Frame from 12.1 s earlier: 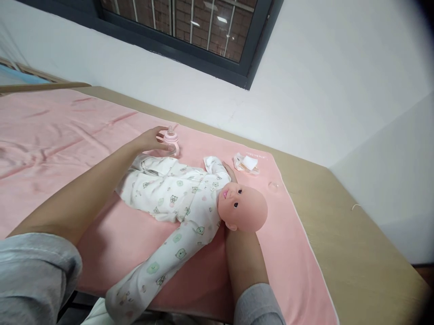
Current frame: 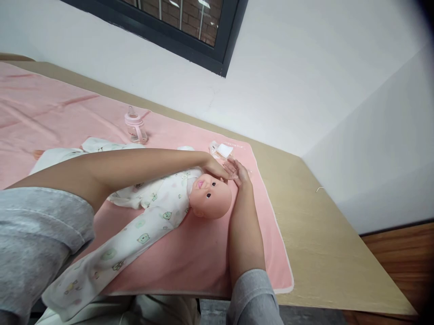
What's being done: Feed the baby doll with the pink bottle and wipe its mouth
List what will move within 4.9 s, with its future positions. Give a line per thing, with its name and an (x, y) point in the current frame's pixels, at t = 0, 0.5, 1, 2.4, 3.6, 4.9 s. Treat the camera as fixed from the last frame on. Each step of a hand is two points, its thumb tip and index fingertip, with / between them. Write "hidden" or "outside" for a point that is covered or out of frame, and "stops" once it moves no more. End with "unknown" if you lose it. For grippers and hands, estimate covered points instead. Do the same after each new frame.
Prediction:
baby doll in white pajamas: (160, 194) (142, 162) stops
white wipe: (224, 150) (224, 150) (230, 154) (186, 149) (176, 146) (190, 185)
left hand: (235, 183)/(228, 193) (211, 144)/(215, 137) (200, 144)/(195, 119) (184, 158)/(189, 155) (179, 145)/(181, 147) (189, 184)/(183, 186)
right hand: (234, 160)/(230, 159) (234, 157)/(231, 157) (233, 149)/(238, 148) (187, 140)/(197, 123) (202, 140)/(206, 127) (226, 165)/(225, 163)

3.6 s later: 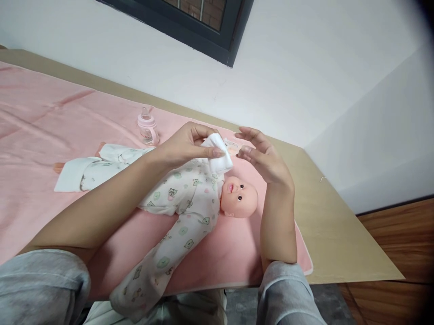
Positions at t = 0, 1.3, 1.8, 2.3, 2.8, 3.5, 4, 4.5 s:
white wipe: (220, 154) (226, 189) (223, 186) (224, 180) (228, 178) (231, 175) stops
left hand: (228, 156)/(222, 154) (225, 188)/(219, 191) (220, 185)/(215, 181) (220, 180)/(217, 183) (223, 179)/(225, 183) (225, 177)/(230, 183) (226, 180)/(231, 188) (226, 179)/(232, 188)
right hand: (243, 147)/(240, 131) (240, 161)/(239, 160) stops

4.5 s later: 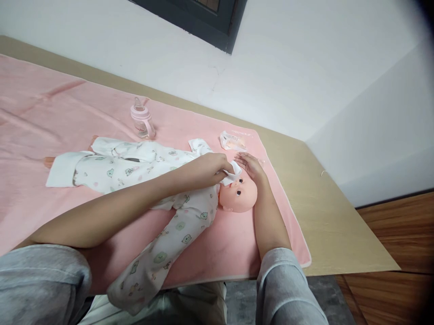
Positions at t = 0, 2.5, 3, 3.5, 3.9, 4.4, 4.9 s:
white wipe: (231, 172) hidden (224, 171) (227, 173) (229, 175) (229, 166) (221, 144)

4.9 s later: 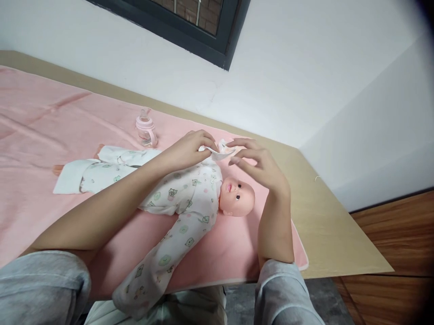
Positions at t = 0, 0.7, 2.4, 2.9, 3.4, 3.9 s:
pink baby bottle: (146, 129) hidden (145, 129) (146, 130) (147, 128) (173, 121)
white wipe: (221, 152) (240, 160) (236, 149) stops
clear bottle cap: hidden hidden (257, 167) (256, 168) (257, 168) (264, 156)
left hand: (210, 151)/(218, 155) (187, 127)/(193, 129) (149, 139)/(147, 123) (150, 136)/(149, 121) (151, 134)/(148, 121) (176, 131)/(176, 113)
right hand: (235, 157)/(234, 163) (247, 160)/(240, 156) (254, 167)/(259, 161) (254, 170)/(262, 163) (254, 170)/(262, 163) (255, 155)/(271, 150)

